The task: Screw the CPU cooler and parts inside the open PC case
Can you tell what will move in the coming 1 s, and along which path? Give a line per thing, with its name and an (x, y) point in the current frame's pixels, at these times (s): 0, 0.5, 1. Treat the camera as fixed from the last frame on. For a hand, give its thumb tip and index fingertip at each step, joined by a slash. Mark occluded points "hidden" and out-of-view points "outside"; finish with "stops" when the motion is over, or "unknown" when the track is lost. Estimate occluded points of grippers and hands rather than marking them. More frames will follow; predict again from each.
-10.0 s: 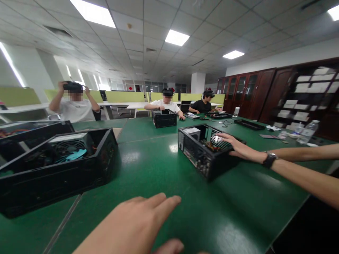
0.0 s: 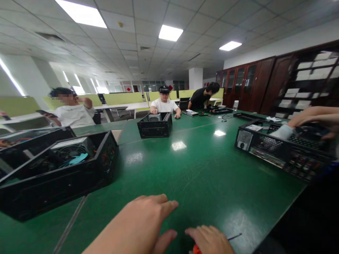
orange-handled screwdriver: (201, 248) (201, 245) (215, 252)
left hand: (165, 233)/(177, 209) (175, 253)/(189, 227) (202, 201)/(205, 178)
right hand: (196, 249)/(187, 233) (196, 248)/(191, 242) (205, 239)/(200, 244)

